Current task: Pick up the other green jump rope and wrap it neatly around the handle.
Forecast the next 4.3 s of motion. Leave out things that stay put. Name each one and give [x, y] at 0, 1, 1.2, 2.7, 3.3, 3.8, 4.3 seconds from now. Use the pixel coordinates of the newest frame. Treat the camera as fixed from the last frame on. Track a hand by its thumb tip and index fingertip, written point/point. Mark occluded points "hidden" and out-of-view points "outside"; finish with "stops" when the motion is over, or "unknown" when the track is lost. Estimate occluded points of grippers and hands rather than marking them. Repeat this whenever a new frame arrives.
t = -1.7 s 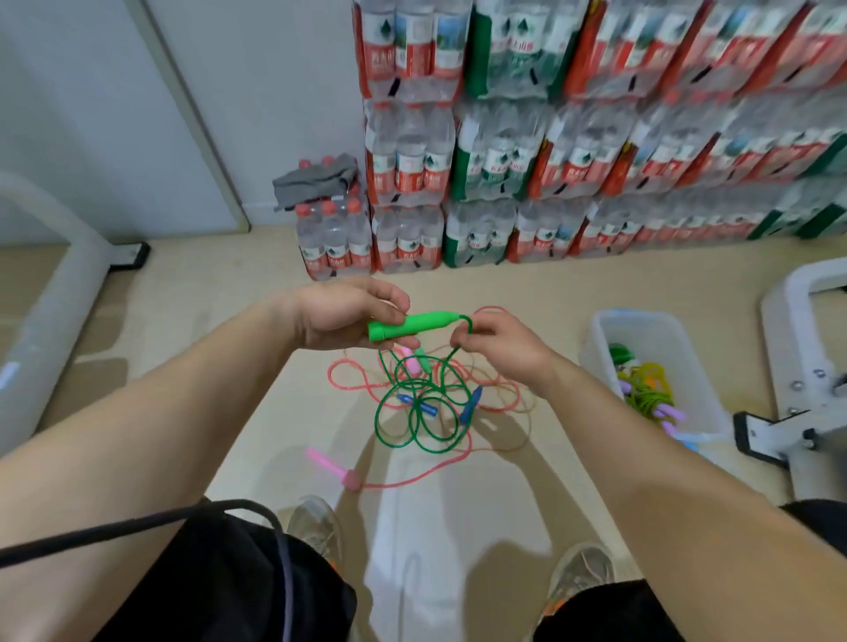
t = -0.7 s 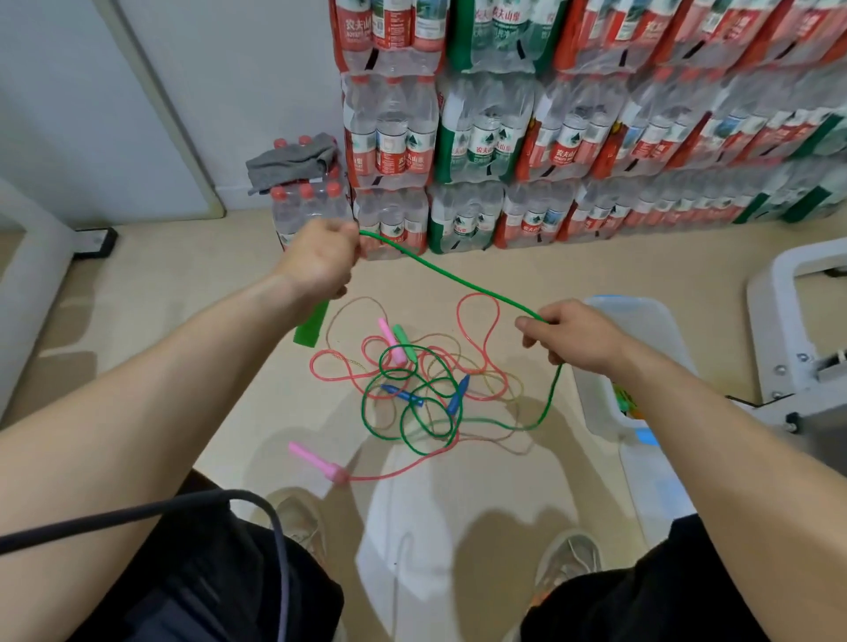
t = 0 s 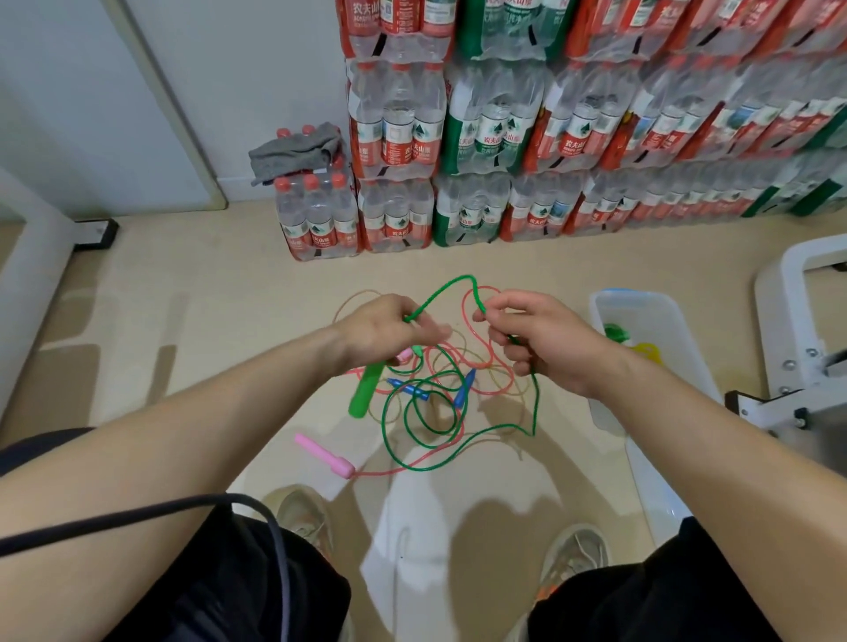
green jump rope: [413, 318] [385, 369] [386, 368] [445, 332] [427, 320] [453, 346] [441, 374]
left hand: [450, 331]/[432, 335] [354, 330]/[360, 350] [350, 331]/[356, 347] [496, 319]/[474, 307] [446, 304]/[454, 320] [471, 320]/[489, 308] [413, 291]/[416, 295]
right hand: [485, 314]/[478, 320] [441, 375]/[431, 369] [428, 353]/[423, 353] [464, 307]/[469, 288] [542, 337]/[525, 346] [478, 305]/[461, 309] [494, 317]/[487, 331]

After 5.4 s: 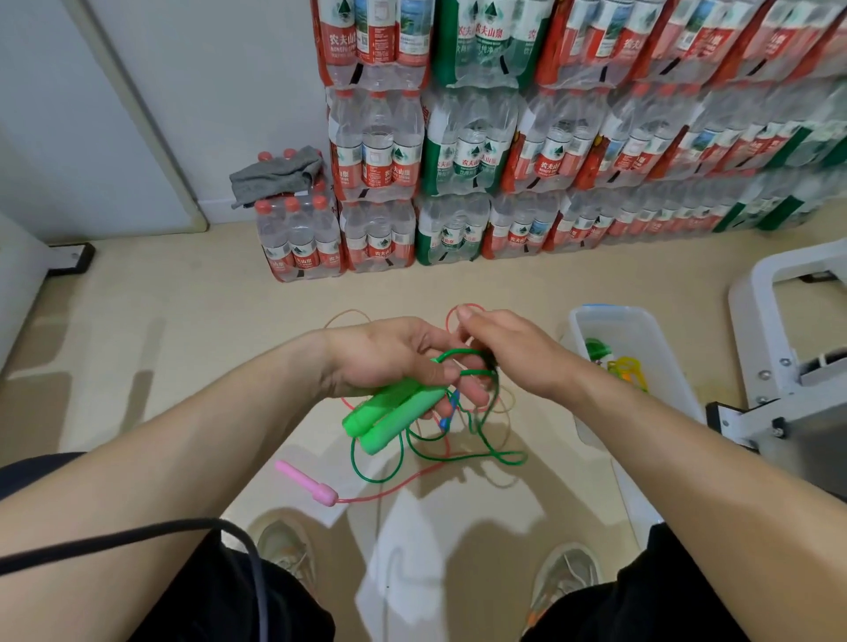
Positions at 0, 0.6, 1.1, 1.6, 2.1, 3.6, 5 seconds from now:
green jump rope: [413, 402] [421, 405] [424, 356] [420, 356] [424, 331] [428, 360] [434, 380]
left hand: [454, 376]/[474, 377] [446, 367]/[464, 382] [417, 289]/[436, 297] [423, 299]/[429, 286] [406, 293]/[432, 279] [419, 341]/[453, 303] [428, 334]/[443, 342]
right hand: [449, 312]/[458, 357] [454, 348]/[471, 339] [463, 309]/[455, 336] [440, 330]/[432, 365] [416, 349]/[417, 381] [461, 330]/[458, 334] [449, 334]/[456, 341]

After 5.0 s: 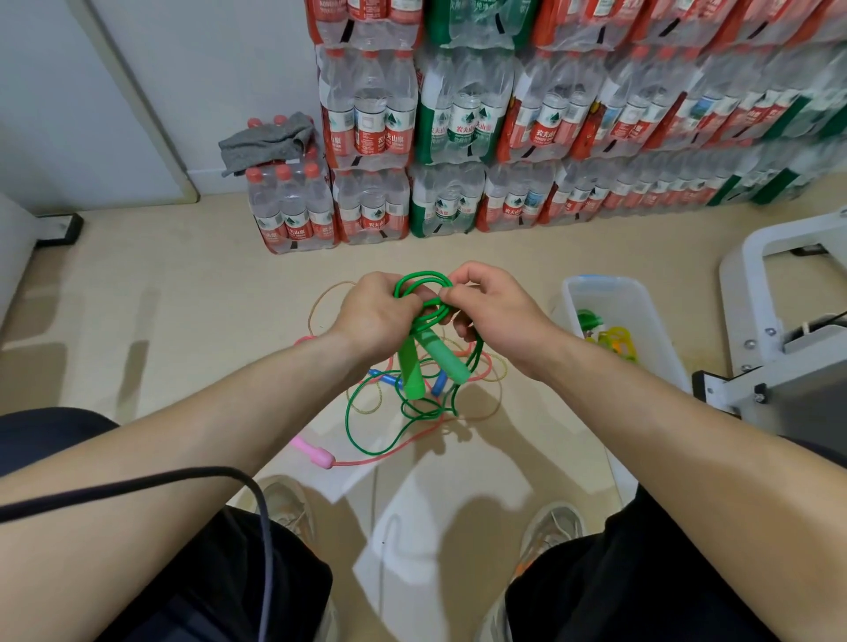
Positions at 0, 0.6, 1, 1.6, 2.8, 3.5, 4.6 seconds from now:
left hand: [420, 294]/[435, 301] [418, 304]/[416, 278] [424, 300]/[437, 273] [408, 292]/[427, 268] [423, 320]/[431, 299] [415, 310]/[419, 298] [416, 317]/[418, 307]
right hand: [440, 292]/[447, 299] [451, 293]/[444, 302] [459, 295]/[450, 290] [436, 290]/[440, 289] [466, 316]/[456, 294] [468, 275]/[446, 264] [445, 314]/[430, 296]

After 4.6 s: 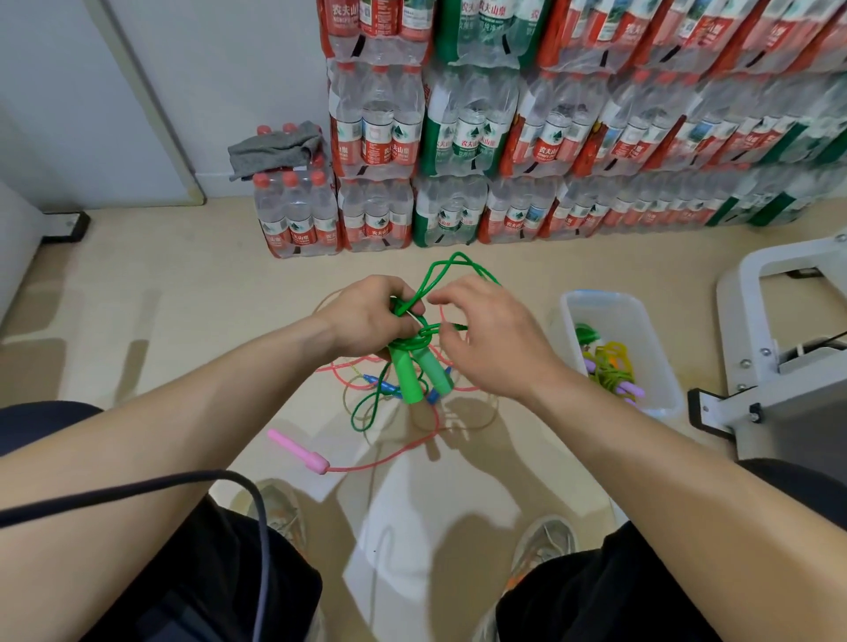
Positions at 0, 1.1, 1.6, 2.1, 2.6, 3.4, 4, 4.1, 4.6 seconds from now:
green jump rope: [414, 349] [420, 361] [410, 345] [417, 360] [403, 336] [414, 334] [421, 354] [421, 344] [416, 338]
left hand: [416, 325]/[417, 315] [425, 343]/[434, 327] [405, 330]/[416, 321] [420, 339]/[432, 330] [388, 314]/[401, 306] [400, 333]/[410, 321] [426, 331]/[433, 316] [422, 321]/[425, 308] [413, 308]/[420, 297]
right hand: [444, 323]/[430, 304] [432, 318]/[442, 357] [495, 318]/[481, 343] [438, 322]/[447, 357] [504, 323]/[488, 353] [479, 270]/[489, 306] [434, 316]/[451, 354] [448, 301]/[466, 338] [501, 314]/[492, 329]

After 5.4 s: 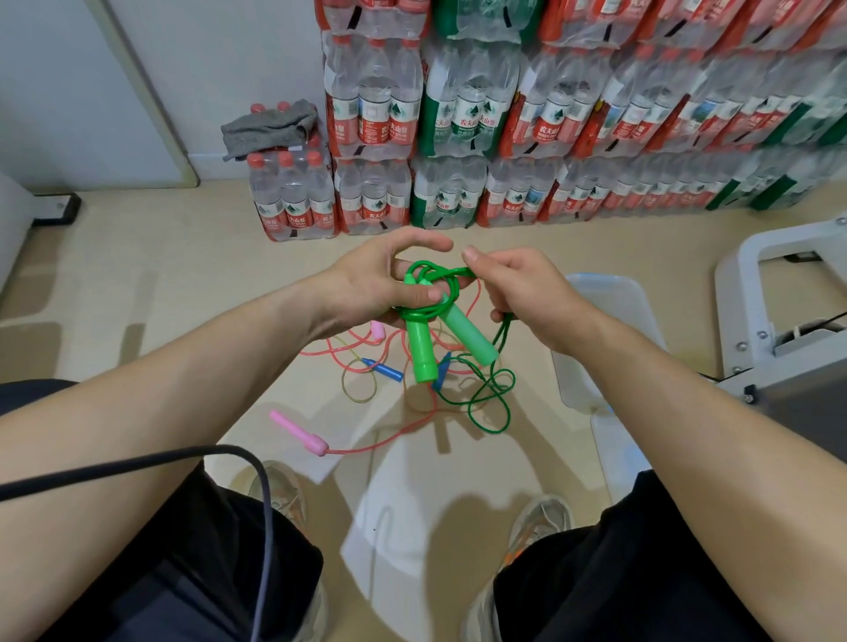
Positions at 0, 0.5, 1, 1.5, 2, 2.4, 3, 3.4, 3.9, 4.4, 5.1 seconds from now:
green jump rope: [434, 311] [437, 296] [445, 281] [445, 285] [454, 298] [457, 308] [448, 321] [450, 310] [448, 315] [448, 316] [462, 337]
left hand: [442, 294]/[450, 252] [437, 273]/[434, 231] [441, 246]/[435, 261] [441, 261]/[418, 271] [447, 287]/[434, 285] [448, 297]/[440, 294] [453, 269]/[439, 317] [443, 276]/[440, 309] [421, 280]/[425, 317] [423, 292]/[433, 319] [441, 308]/[445, 326]
right hand: [462, 249]/[468, 295] [429, 282]/[435, 302] [430, 316]/[438, 311] [436, 301]/[443, 308] [462, 297]/[454, 296] [464, 289]/[466, 303] [457, 294]/[456, 301] [444, 336]/[444, 306] [430, 342]/[448, 321] [434, 345]/[445, 321] [476, 269]/[510, 300]

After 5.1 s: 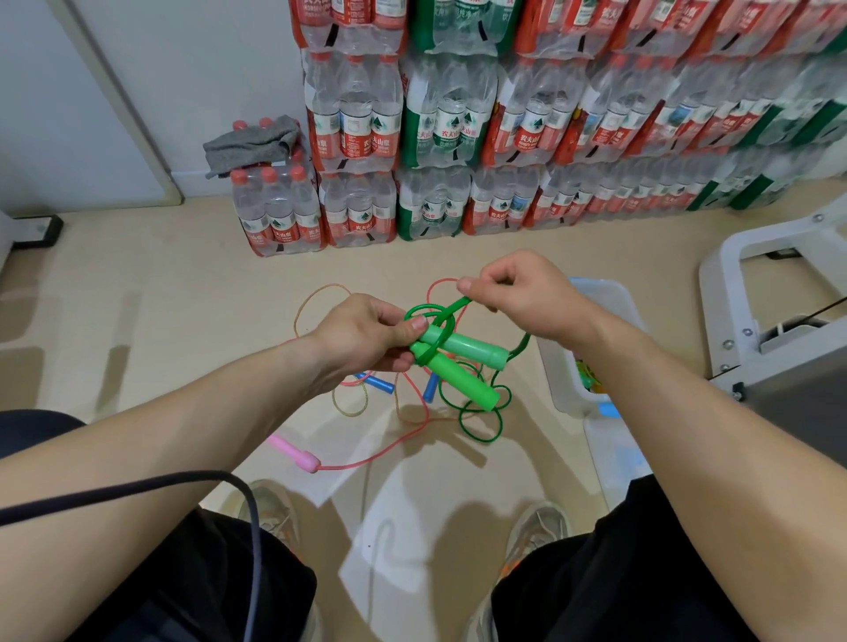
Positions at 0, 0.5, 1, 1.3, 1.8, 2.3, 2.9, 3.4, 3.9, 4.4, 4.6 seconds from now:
green jump rope: [447, 349] [456, 312] [416, 275] [419, 292] [463, 319] [423, 268] [427, 302] [453, 289] [410, 266] [427, 314] [438, 316]
left hand: [425, 321]/[429, 340] [422, 286]/[428, 301] [386, 267]/[391, 268] [410, 282]/[416, 282] [432, 304]/[447, 300] [389, 265]/[397, 256] [410, 286]/[414, 290] [412, 279]/[428, 276] [373, 253]/[378, 261] [408, 290]/[402, 292] [407, 293]/[410, 295]
right hand: [459, 280]/[494, 311] [473, 272]/[486, 300] [411, 322]/[420, 348] [425, 305]/[427, 309] [460, 286]/[478, 295] [435, 312]/[437, 337] [435, 313]/[445, 300] [462, 254]/[455, 271] [401, 328]/[403, 346] [433, 297]/[440, 293] [444, 290]/[456, 287]

